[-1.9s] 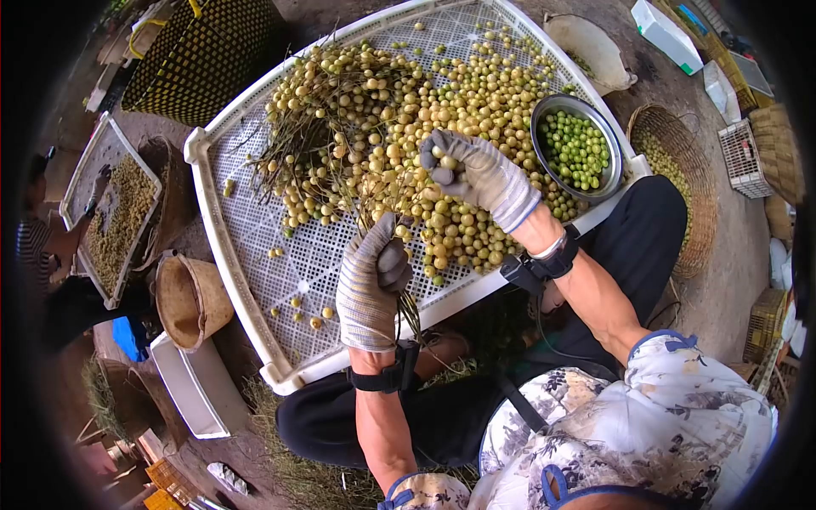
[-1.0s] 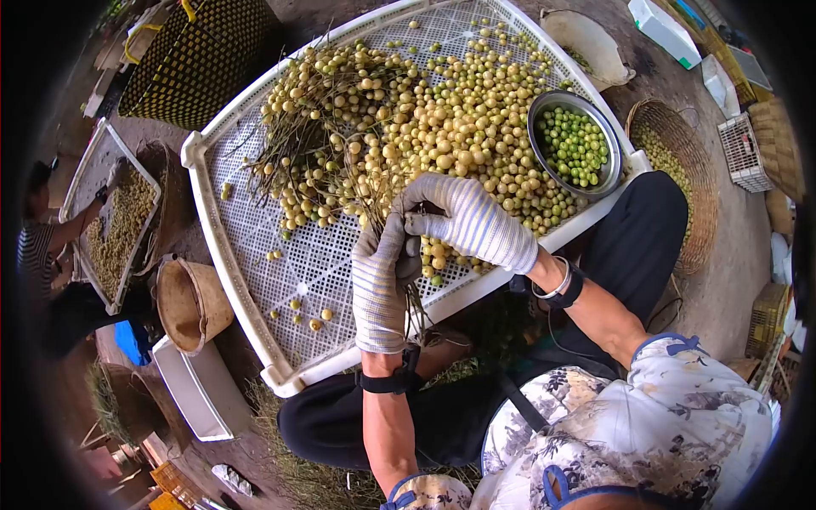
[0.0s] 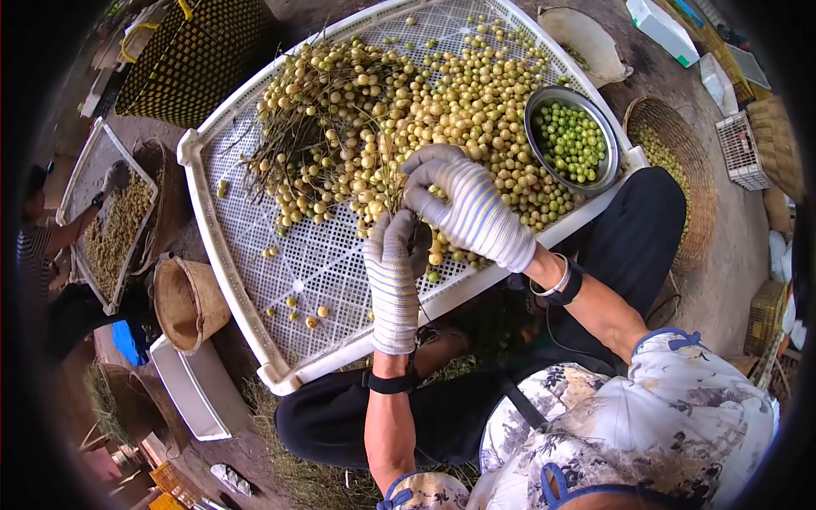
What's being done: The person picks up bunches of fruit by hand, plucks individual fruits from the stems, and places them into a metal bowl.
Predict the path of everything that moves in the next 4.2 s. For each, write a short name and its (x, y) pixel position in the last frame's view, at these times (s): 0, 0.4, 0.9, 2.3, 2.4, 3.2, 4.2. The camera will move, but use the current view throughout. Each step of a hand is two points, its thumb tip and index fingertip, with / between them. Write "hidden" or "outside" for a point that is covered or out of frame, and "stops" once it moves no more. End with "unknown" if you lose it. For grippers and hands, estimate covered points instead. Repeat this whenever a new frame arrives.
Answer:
bunch of yellow fruit on thin stems: (389, 201) (398, 196) (397, 202) (400, 212) (402, 212) (411, 213) (422, 234)
left hand: (399, 212)/(414, 214) (403, 208)/(419, 222) (402, 204)/(406, 214) (413, 217)/(414, 218) (418, 217)/(415, 219) (431, 221)/(430, 218) (444, 233)/(440, 240)
right hand: (413, 200)/(414, 189) (446, 162)/(426, 139) (431, 184)/(429, 176) (451, 166)/(433, 174) (434, 186)/(431, 192) (441, 167)/(431, 180) (440, 224)/(420, 222)

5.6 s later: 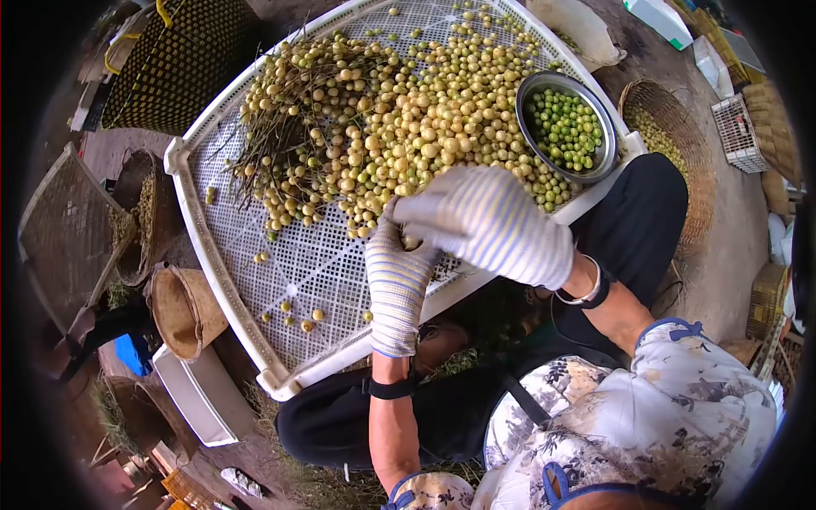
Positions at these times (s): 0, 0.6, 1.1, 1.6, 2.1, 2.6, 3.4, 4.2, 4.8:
bunch of yellow fruit on thin stems: (408, 240) (423, 243) (452, 245) (264, 382) hidden hidden hidden hidden hidden
bunch of yellow fruit on a long stalk: hidden hidden hidden hidden hidden hidden (314, 140) (344, 120) (412, 240)
left hand: (441, 236)/(398, 200) (381, 204)/(413, 200) (460, 258)/(459, 239) (220, 378)/(246, 350) (336, 509)/outside unknown
right hand: (420, 234)/(414, 217) (419, 248)/(415, 230) (442, 180)/(417, 189) (419, 118)/(422, 103) (266, 135)/(236, 132) unknown

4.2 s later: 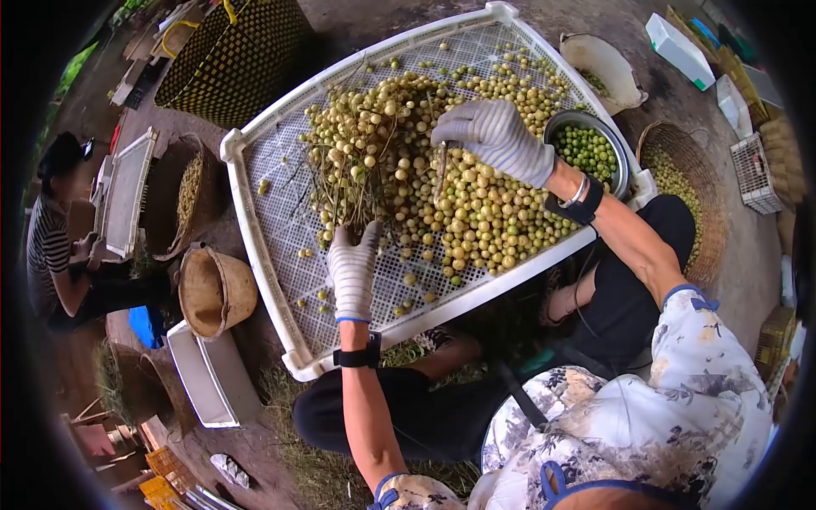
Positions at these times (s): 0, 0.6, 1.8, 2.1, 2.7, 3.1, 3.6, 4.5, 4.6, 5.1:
bunch of yellow fruit on a long stalk: (405, 138) (449, 242) (429, 240) (420, 242) (437, 247) (441, 244) (435, 241) (451, 238) (452, 236) (454, 227)
left hand: (376, 225)/(360, 223) (431, 227)/(446, 210) (425, 232)/(434, 224) (421, 243)/(432, 234) (431, 235)/(443, 228) (458, 236)/(464, 254) (445, 245)/(444, 239) (457, 248)/(465, 256) (454, 240)/(461, 252) (453, 226)/(459, 236)
right hand: (453, 136)/(438, 135) (484, 284)/(472, 281) (446, 171)/(429, 163) (451, 130)/(443, 124) (493, 288)/(474, 287) (459, 235)/(452, 219) (463, 218)/(451, 192) (469, 215)/(451, 204) (469, 223)/(452, 208) (457, 200)/(452, 184)

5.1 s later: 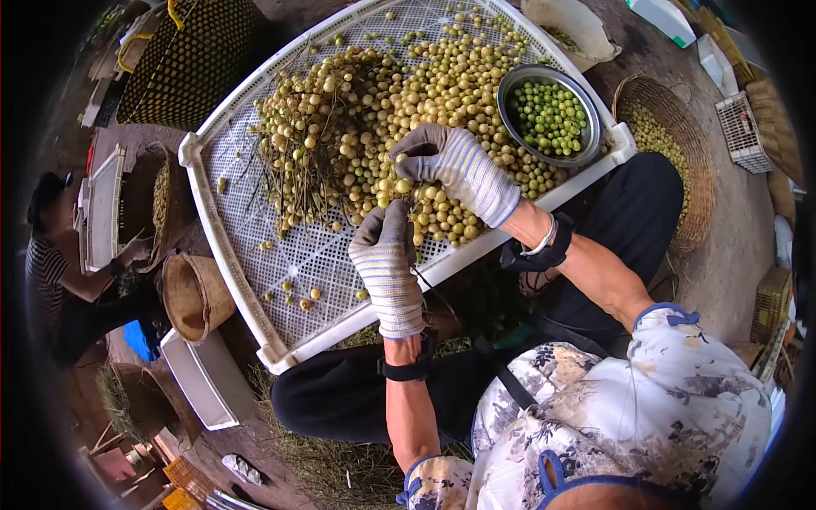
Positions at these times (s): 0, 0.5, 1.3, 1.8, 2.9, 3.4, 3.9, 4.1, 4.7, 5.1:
bunch of yellow fruit on a long stalk: (395, 201) (394, 199) (386, 204) (391, 206) (394, 212) (394, 218) (402, 226) (399, 223) (383, 225) (391, 231)
left hand: (394, 202)/(402, 211) (396, 198)/(400, 209) (389, 204)/(392, 210) (394, 208)/(390, 228) (395, 214)/(396, 223) (406, 217)/(409, 218) (417, 223)/(417, 221) (414, 219)/(415, 225) (363, 207)/(380, 208) (363, 208)/(377, 212)
right hand: (396, 172)/(392, 155) (394, 168)/(389, 154) (401, 191)/(397, 183) (417, 172)/(407, 185) (409, 194)/(397, 194) (409, 138)/(391, 117) (404, 180)/(400, 171) (405, 176)/(385, 161) (426, 151)/(427, 131) (401, 223)/(398, 215)

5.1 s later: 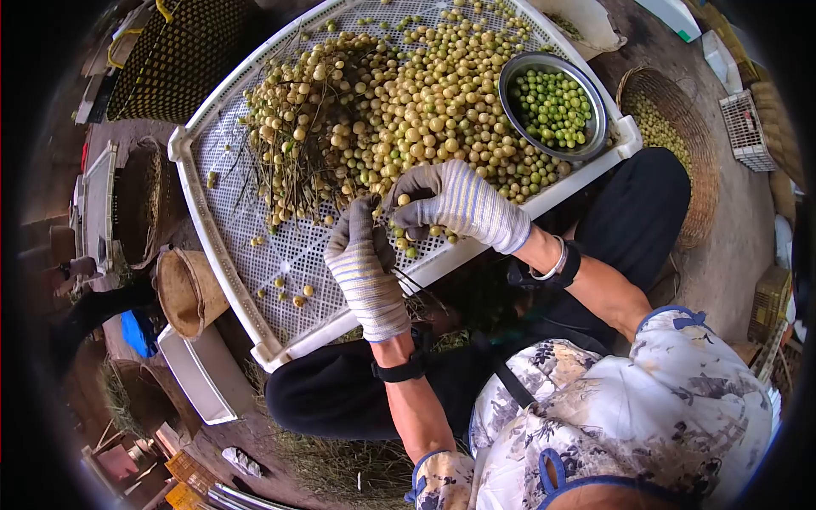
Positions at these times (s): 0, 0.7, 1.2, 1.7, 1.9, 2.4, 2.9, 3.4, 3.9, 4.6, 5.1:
bunch of yellow fruit on a long stalk: (385, 227) (387, 231) (401, 233) (412, 233) (427, 246) hidden hidden hidden hidden hidden hidden
bunch of yellow fruit on a thick branch: hidden hidden hidden hidden hidden hidden (290, 147) (289, 130) (321, 77) (304, 73) (364, 207)
left hand: (355, 204)/(370, 207) (358, 206)/(369, 216) (370, 211)/(385, 212) (408, 227)/(417, 233) (415, 237)/(420, 240) outside/(183, 500) (327, 488)/(315, 491) (282, 297)/(278, 279) (324, 163)/(296, 125) (339, 188)/(330, 172) (390, 225)/(399, 212)
right hand: (395, 219)/(393, 210) (400, 206)/(395, 191) (407, 235)/(403, 221) (421, 201)/(414, 204) (434, 227)/(433, 224) (541, 104)/(532, 91) (296, 176)/(294, 170) (342, 94)/(302, 110) (348, 40)/(341, 27) (365, 4)/outside (431, 272)/(413, 268)

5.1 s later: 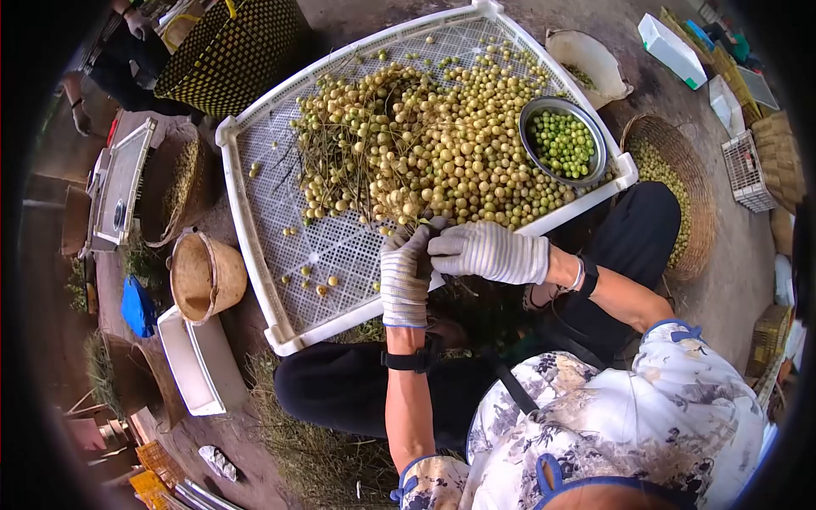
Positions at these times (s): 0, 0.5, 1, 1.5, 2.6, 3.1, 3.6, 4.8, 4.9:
bunch of yellow fruit on a thick branch: (403, 204) (406, 211) (410, 204) (377, 179) (386, 185) (400, 181) (412, 174) (404, 175) (405, 176)
left hand: (421, 223)/(429, 215) (413, 224)/(421, 218) (409, 217)/(419, 228) (381, 192)/(385, 206) (398, 197)/(399, 207) (413, 196)/(412, 207) (416, 195)/(421, 209) (413, 194)/(409, 208) (413, 195)/(408, 209)
right hand: (453, 263)/(439, 257) (445, 251)/(447, 243) (435, 191)/(431, 189) (441, 162)/(428, 165) (436, 182)/(430, 191) (437, 177)/(431, 181) (436, 177)/(427, 189) (465, 134)/(456, 135) (458, 129)/(453, 132)

